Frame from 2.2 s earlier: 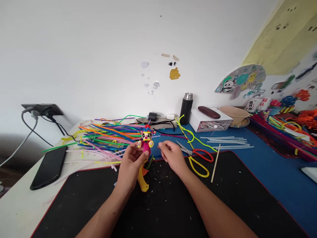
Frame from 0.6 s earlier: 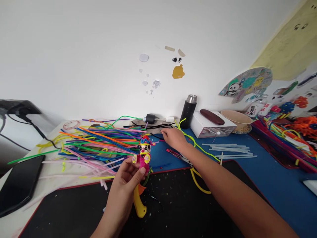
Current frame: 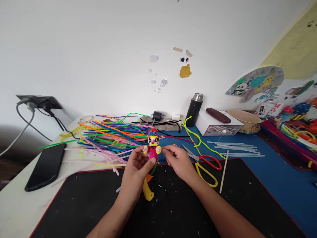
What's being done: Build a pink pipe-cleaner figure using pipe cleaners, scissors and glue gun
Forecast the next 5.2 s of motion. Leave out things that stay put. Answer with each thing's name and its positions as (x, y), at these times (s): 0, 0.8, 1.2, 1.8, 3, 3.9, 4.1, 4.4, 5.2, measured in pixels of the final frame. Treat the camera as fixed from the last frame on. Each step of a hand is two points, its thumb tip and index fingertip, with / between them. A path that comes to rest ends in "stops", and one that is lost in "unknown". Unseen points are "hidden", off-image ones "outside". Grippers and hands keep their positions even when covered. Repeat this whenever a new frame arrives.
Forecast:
pink pipe-cleaner figure: (153, 145) (156, 148) (159, 148) (159, 150) (159, 148) (158, 148) (159, 148) (160, 148) (165, 146)
left hand: (155, 157)/(146, 150) (159, 160)/(150, 149) (162, 162)/(151, 150) (161, 161)/(152, 150) (160, 162)/(152, 150) (161, 162)/(152, 150) (161, 162)/(152, 150) (161, 163)/(151, 147) (153, 156)/(146, 145)
right hand: (161, 147)/(158, 150) (161, 155)/(160, 162) (160, 158)/(159, 161) (160, 160)/(159, 162) (160, 160)/(161, 163) (160, 159)/(161, 163) (159, 160)/(161, 163) (162, 159)/(162, 162) (165, 154)/(169, 159)

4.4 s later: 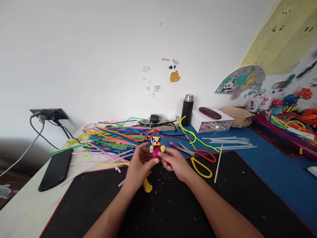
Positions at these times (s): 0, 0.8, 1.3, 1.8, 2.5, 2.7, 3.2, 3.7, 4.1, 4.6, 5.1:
left hand: (157, 157)/(148, 144) (150, 151)/(144, 143) (154, 154)/(149, 146) (148, 151)/(146, 145) (147, 150)/(145, 146) (148, 151)/(147, 146) (148, 150)/(147, 148) (147, 150)/(146, 148) (145, 148)/(144, 147) (139, 144)/(135, 149) (149, 130)/(147, 130)
right hand: (157, 152)/(159, 156) (161, 148)/(166, 154) (158, 149)/(161, 154) (161, 150)/(165, 154) (161, 148)/(166, 153) (161, 149)/(166, 154) (164, 151)/(167, 155) (165, 156)/(167, 158) (165, 154)/(166, 157) (163, 152)/(171, 163) (176, 141)/(179, 153)

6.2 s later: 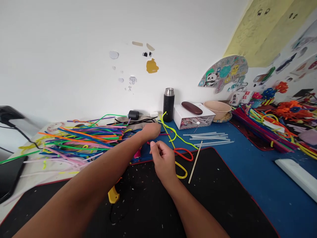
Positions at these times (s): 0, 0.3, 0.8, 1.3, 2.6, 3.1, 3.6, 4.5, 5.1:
black pipe cleaner: hidden (149, 117) (120, 163) (101, 158) (76, 159) (84, 158) (90, 155) (88, 144) (87, 155)
left hand: (163, 133)/(162, 128) (152, 117)/(154, 116) (123, 162)/(123, 166) (107, 162)/(108, 158) (109, 160)/(111, 160) (106, 156)/(109, 161) (106, 156)/(109, 163) (111, 160)/(112, 165) (111, 158)/(116, 161)
right hand: (152, 142)/(153, 155) (153, 140)/(154, 153) (131, 155)/(133, 158) (126, 151)/(128, 155) (109, 155)/(112, 161) (110, 156)/(115, 158) (113, 156)/(118, 160) (119, 162)/(118, 166) (116, 155)/(119, 157)

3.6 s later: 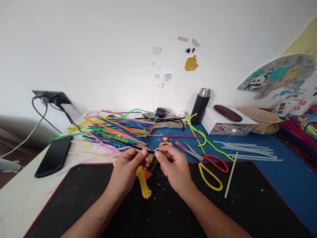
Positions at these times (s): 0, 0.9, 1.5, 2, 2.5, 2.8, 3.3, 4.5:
black pipe cleaner: (133, 145) (129, 135) (130, 145) (129, 143) (130, 140) (134, 138) (130, 136) (126, 141)
left hand: (149, 150)/(148, 157) (150, 154)/(149, 160) (152, 153)/(153, 156) (153, 152)/(149, 160) (153, 152)/(149, 158) (154, 154)/(150, 159) (152, 156)/(149, 161) (152, 154)/(149, 157)
right hand: (155, 151)/(156, 156) (155, 158)/(153, 162) (156, 150)/(157, 153) (155, 151)/(155, 154) (154, 152)/(156, 155) (154, 152)/(156, 156) (155, 156)/(156, 159) (152, 155)/(154, 157)

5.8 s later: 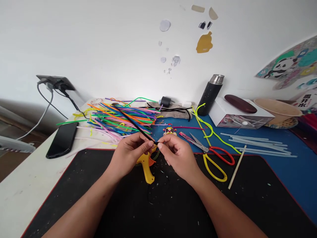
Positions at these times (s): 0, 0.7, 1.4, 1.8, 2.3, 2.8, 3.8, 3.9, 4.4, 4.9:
black pipe cleaner: (135, 123) (135, 124) (134, 116) (137, 120) (136, 119) (156, 119) (127, 137) (127, 135) (127, 130) (131, 124)
left hand: (156, 142)/(151, 148) (157, 143)/(152, 149) (154, 143)/(151, 148) (155, 140)/(151, 145) (155, 140)/(150, 146) (154, 146)/(154, 150) (156, 141)/(155, 142) (156, 140)/(153, 143) (153, 143)/(152, 146) (155, 141)/(150, 146)
right hand: (158, 144)/(159, 147) (158, 146)/(159, 149) (158, 145)/(158, 147) (156, 144)/(158, 144) (158, 145)/(158, 148) (158, 150)/(158, 154) (158, 142)/(160, 145) (158, 143)/(159, 145) (158, 147)/(158, 150) (157, 147)/(157, 149)

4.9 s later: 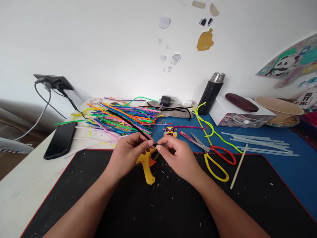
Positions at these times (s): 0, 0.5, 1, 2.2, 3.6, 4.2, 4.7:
black pipe cleaner: (131, 124) (130, 131) (132, 128) (136, 129) (161, 121) (132, 121) (137, 122)

